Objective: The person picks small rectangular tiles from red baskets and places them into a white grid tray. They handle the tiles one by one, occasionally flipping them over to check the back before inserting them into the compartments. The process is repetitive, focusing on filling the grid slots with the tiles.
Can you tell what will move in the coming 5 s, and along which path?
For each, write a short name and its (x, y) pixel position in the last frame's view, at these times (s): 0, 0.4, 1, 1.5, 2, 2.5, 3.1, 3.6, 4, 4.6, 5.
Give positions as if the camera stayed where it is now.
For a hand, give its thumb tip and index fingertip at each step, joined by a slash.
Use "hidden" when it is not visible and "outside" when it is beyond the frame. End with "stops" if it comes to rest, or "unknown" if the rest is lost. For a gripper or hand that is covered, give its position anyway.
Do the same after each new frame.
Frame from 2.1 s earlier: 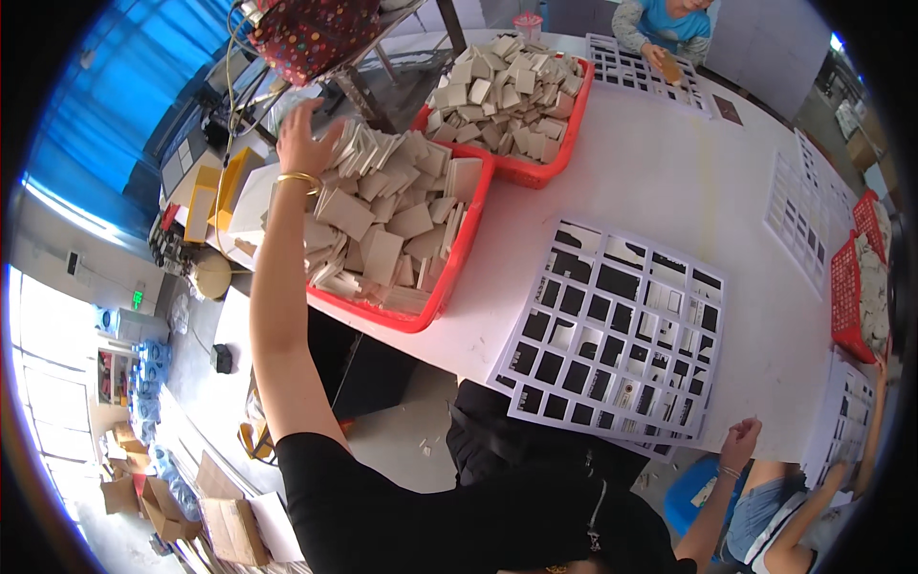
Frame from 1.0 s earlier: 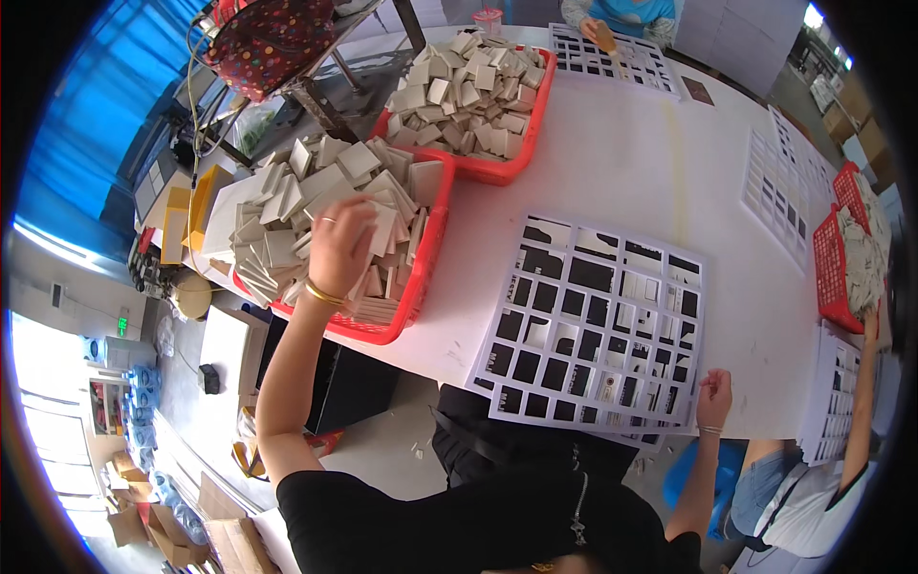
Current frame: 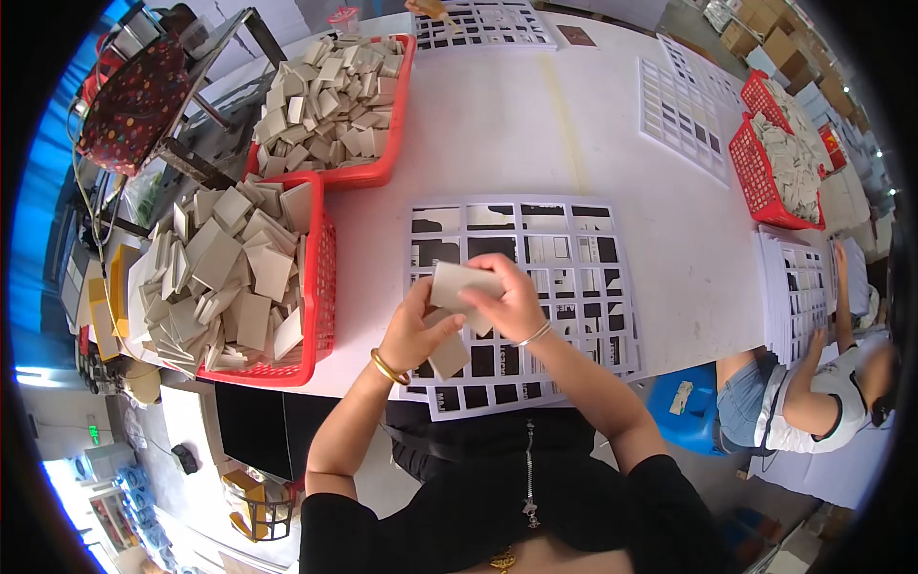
large beige tile: (465, 286) (449, 260) (495, 216) (490, 215) (490, 215) (493, 215) (485, 219) stops
large beige tile: (479, 319) (415, 313) (472, 256) (486, 257) stops
large beige tile: (448, 354) hidden hidden hidden (387, 273) (375, 279) stops
bunch of small beige tiles: hidden hidden hidden hidden hidden hidden hidden hidden (354, 125) (438, 200) (465, 281)
left hand: (460, 316)/(452, 286) (427, 273)/(423, 261) (469, 232)/(480, 220) (375, 226)/(382, 213) (382, 278)/(381, 262) (466, 233)/(479, 206) (450, 215)/(468, 201) (376, 154)/(369, 131) (371, 126)/(349, 115) (448, 180)/(441, 182) (459, 264)/(458, 251)
right hand: (462, 294)/(471, 268) (467, 245)/(472, 246) (506, 209)/(505, 202) (499, 271)/(492, 244) (503, 269)/(496, 251) (517, 226)/(512, 204) (514, 250)/(512, 246) (510, 271)/(507, 269) (510, 267)/(507, 268) (490, 224)/(496, 205) (492, 260)/(497, 255)

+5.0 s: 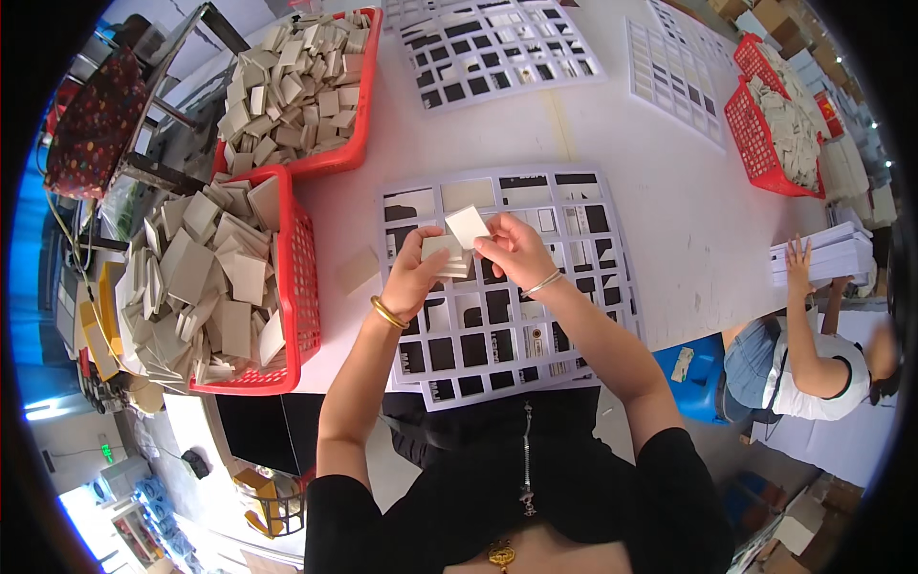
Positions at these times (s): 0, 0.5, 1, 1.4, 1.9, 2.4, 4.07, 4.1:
white grid tray: (505, 276) (505, 276) (505, 276) (505, 276) (505, 276) (505, 276) (710, 259) (705, 259)
large beige tile: (468, 194) (468, 194) (468, 194) (468, 194) (468, 194) (468, 194) (698, 206) (694, 206)
large beige tile: (471, 230) (471, 230) (471, 230) (471, 230) (471, 230) (471, 230) (702, 230) (696, 231)
small beige tile: (468, 225) (496, 259) (493, 268) (493, 266) (492, 264) (492, 264) hidden hidden
small beige tile: (440, 250) (446, 274) (464, 271) (464, 270) (464, 268) (464, 268) hidden hidden
small beige tile: hidden hidden hidden (453, 263) (505, 279) (499, 307) hidden hidden
bunch of small beige tiles: (450, 264) (432, 295) (441, 284) (448, 275) (456, 287) (471, 309) hidden hidden
left hand: (442, 246)/(441, 232) (441, 274)/(436, 258) (453, 257)/(446, 245) (455, 258)/(444, 249) (451, 280)/(443, 276) (463, 308)/(469, 297) (643, 307)/(638, 269) (639, 303)/(635, 264)
right hand: (477, 240)/(482, 234) (505, 251)/(503, 241) (496, 263)/(491, 251) (464, 283)/(465, 259) (518, 279)/(511, 253) (504, 305)/(502, 296) (793, 292)/(804, 290) (792, 287)/(806, 285)

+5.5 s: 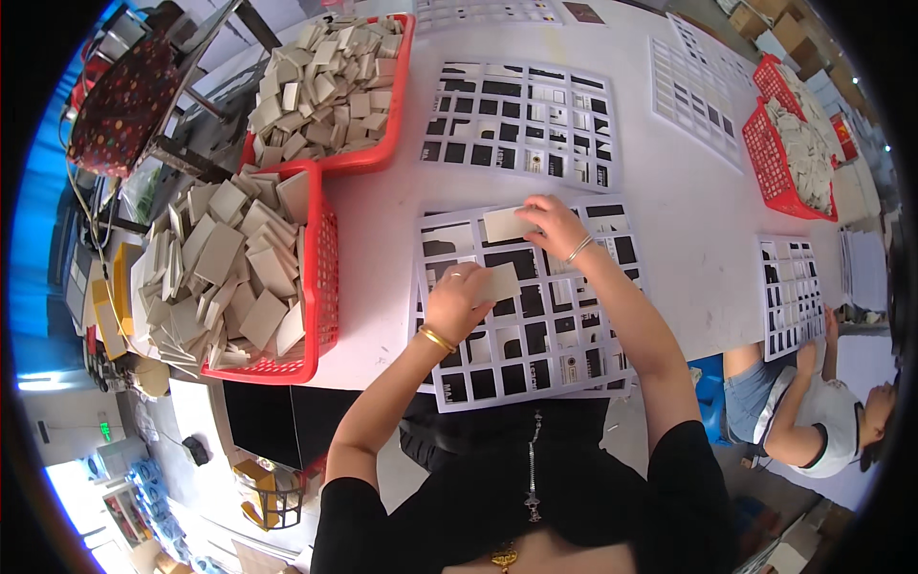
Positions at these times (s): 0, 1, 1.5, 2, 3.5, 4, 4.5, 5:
large beige tile: (495, 284) (516, 267) stops
bunch of small beige tiles: hidden hidden hidden (355, 112) (471, 254) (434, 307) (453, 318) (469, 327)
small beige tile: hidden hidden hidden hidden (488, 217) (546, 286) (519, 299) (504, 304)
left hand: (488, 303)/(490, 272) (504, 288)/(508, 268) (465, 201)/(467, 196) (356, 150)/(358, 102) (490, 234)/(495, 216) (427, 282)/(434, 279) (446, 296)/(453, 297) (469, 318)/(469, 294)
right hand: (531, 236)/(520, 215) (526, 233)/(515, 226) (512, 250)/(508, 240) (514, 262)/(508, 243) (504, 226)/(501, 215) (564, 272)/(563, 261) (526, 289)/(519, 289) (531, 276)/(528, 260)

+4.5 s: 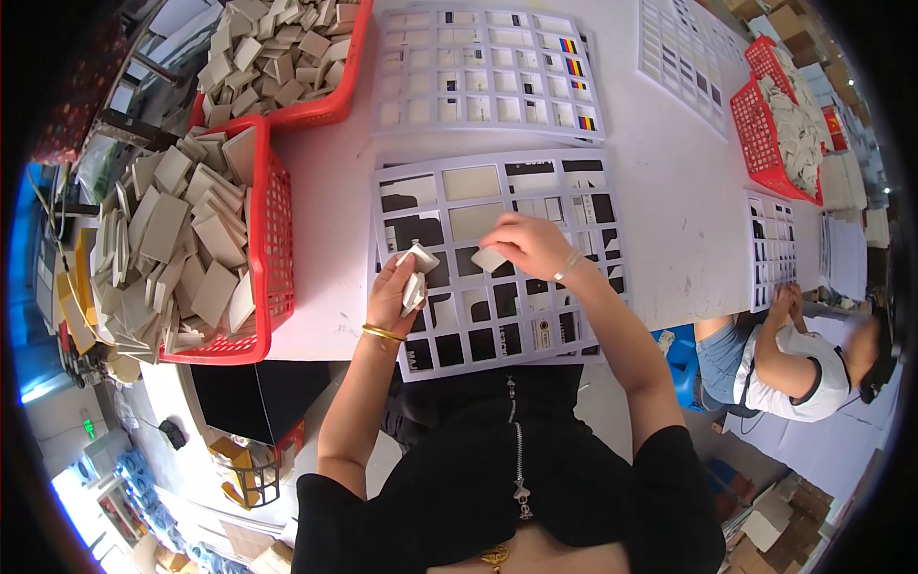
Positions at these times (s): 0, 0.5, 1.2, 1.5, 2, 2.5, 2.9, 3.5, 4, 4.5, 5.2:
bunch of small beige tiles: (416, 278) (433, 288) (448, 298) (451, 304) (457, 309) (461, 298) (450, 308) (441, 287) (433, 286) (461, 334) (386, 308)
small beige tile: hidden hidden hidden hidden hidden (477, 286) (513, 292) (507, 300) hidden hidden (507, 299)
left hand: (407, 255)/(416, 256) (433, 279)/(432, 252) (446, 289)/(443, 264) (446, 297)/(447, 258) (462, 291)/(471, 254) (469, 277)/(466, 264) (452, 285)/(457, 279) (455, 296)/(445, 265) (442, 291)/(429, 272) (467, 343)/(464, 309) (408, 306)/(387, 284)
right hand: (495, 247)/(487, 247) (500, 232)/(497, 216) (499, 260)/(513, 239) (520, 275)/(512, 252) (520, 272)/(512, 258) (493, 279)/(489, 257) (519, 288)/(524, 277) (513, 290)/(516, 277) (487, 295)/(485, 283) (491, 300)/(487, 291) (634, 269)/(649, 255)

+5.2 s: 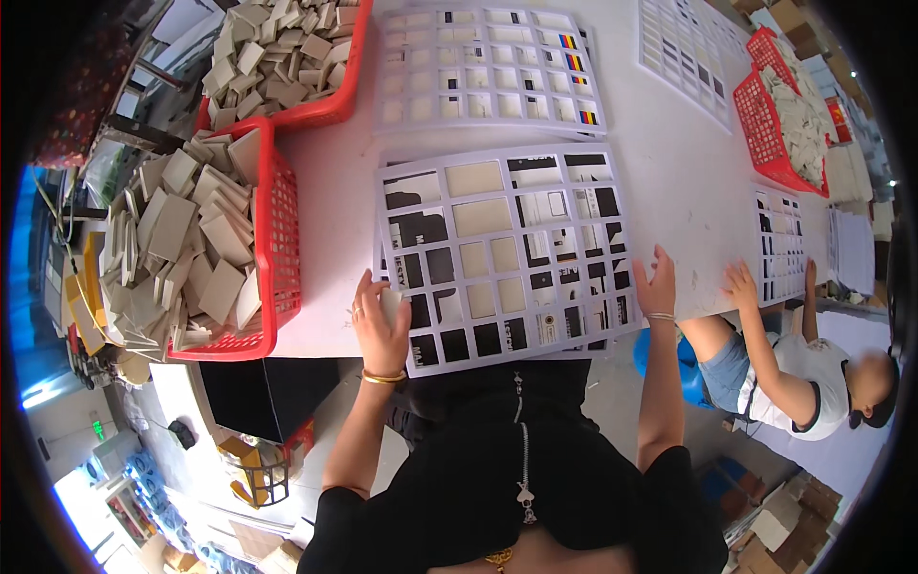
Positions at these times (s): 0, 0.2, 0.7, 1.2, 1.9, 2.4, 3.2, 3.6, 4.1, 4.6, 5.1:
white grid tray: (506, 255) (507, 255) (539, 250) (688, 255) (786, 239) stops
large beige tile: (482, 217) (481, 217) (519, 209) (687, 222) (744, 246) hidden hidden hidden hidden hidden hidden
large beige tile: (475, 178) (473, 178) (519, 166) (685, 196) (742, 219) hidden hidden hidden hidden hidden hidden
bunch of small beige tiles: (390, 306) (406, 318) (414, 303) (575, 262) hidden hidden hidden hidden hidden hidden hidden
small beige tile: (473, 260) (473, 259) (506, 253) hidden hidden hidden hidden hidden hidden hidden hidden
small beige tile: (505, 254) (505, 254) (539, 252) hidden hidden hidden hidden hidden hidden hidden hidden
small beige tile: (511, 294) (511, 294) (538, 293) hidden hidden hidden hidden hidden hidden hidden hidden
small beige tile: (480, 300) (481, 301) (508, 296) hidden hidden hidden hidden hidden hidden hidden hidden
large beige tile: hidden hidden hidden hidden hidden (170, 247) (466, 243) (460, 207) (481, 214) stops
large beige tile: hidden hidden hidden hidden hidden hidden (484, 245) (500, 209) (548, 173) (484, 180) (480, 178)
left hand: (412, 303)/(390, 281) (418, 318)/(393, 294) (428, 304)/(417, 287) (575, 274)/(577, 236) (239, 243)/(212, 207) (175, 250)/(145, 237) (463, 258)/(449, 233) (450, 220)/(437, 207) (460, 204)/(457, 195) (451, 236)/(460, 230) (457, 242)/(470, 234)
right hand: (638, 261)/(654, 247) (624, 266)/(635, 255) (653, 276)/(660, 268) (773, 272)/(795, 277) (586, 166)/(593, 136) (538, 216)/(539, 189) (488, 262)/(500, 228) (518, 220)/(527, 213) (568, 182)/(573, 181) (502, 174)/(508, 170) (489, 190)/(493, 191)

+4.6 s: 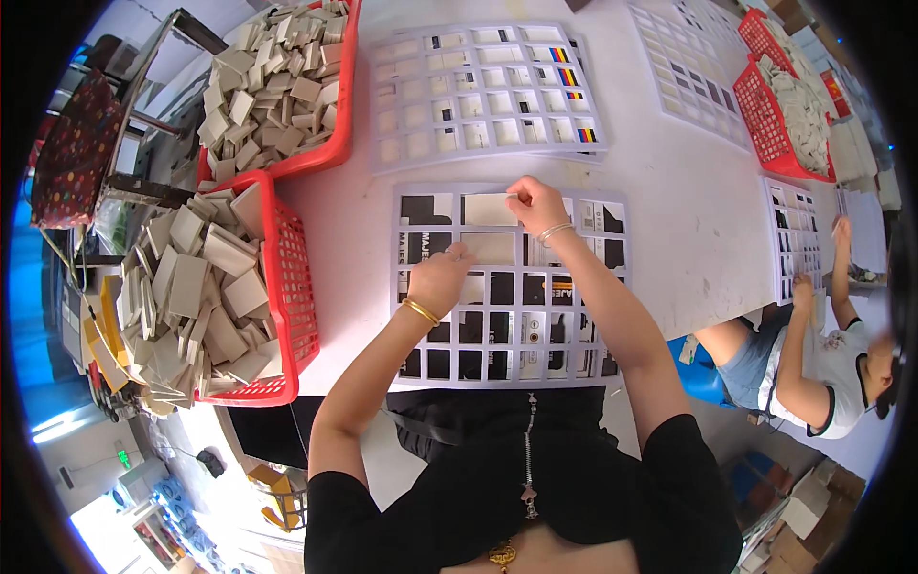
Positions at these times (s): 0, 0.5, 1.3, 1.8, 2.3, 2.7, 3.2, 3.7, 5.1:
small beige tile: hidden hidden hidden hidden (473, 230) (515, 279) (510, 289) stops
small beige tile: hidden hidden hidden hidden hidden hidden hidden (544, 260) (511, 331)
bunch of small beige tiles: hidden hidden hidden (286, 87) (476, 260) (450, 289) (457, 289) hidden (454, 315)
left hand: (461, 269)/(470, 262) (468, 275)/(480, 265) (331, 134)/(325, 105) (296, 81)/(285, 82) (477, 244)/(470, 236) (461, 285)/(450, 277) (478, 294)/(470, 287) (480, 283)/(478, 276) (448, 318)/(451, 297)
right hand: (507, 202)/(513, 197) (495, 220)/(499, 220) (494, 242)/(489, 222) (493, 241)/(489, 222) (486, 252)/(484, 218) (520, 275)/(522, 267) (508, 277)/(510, 263) (557, 265)/(554, 238) (517, 330)/(516, 320)

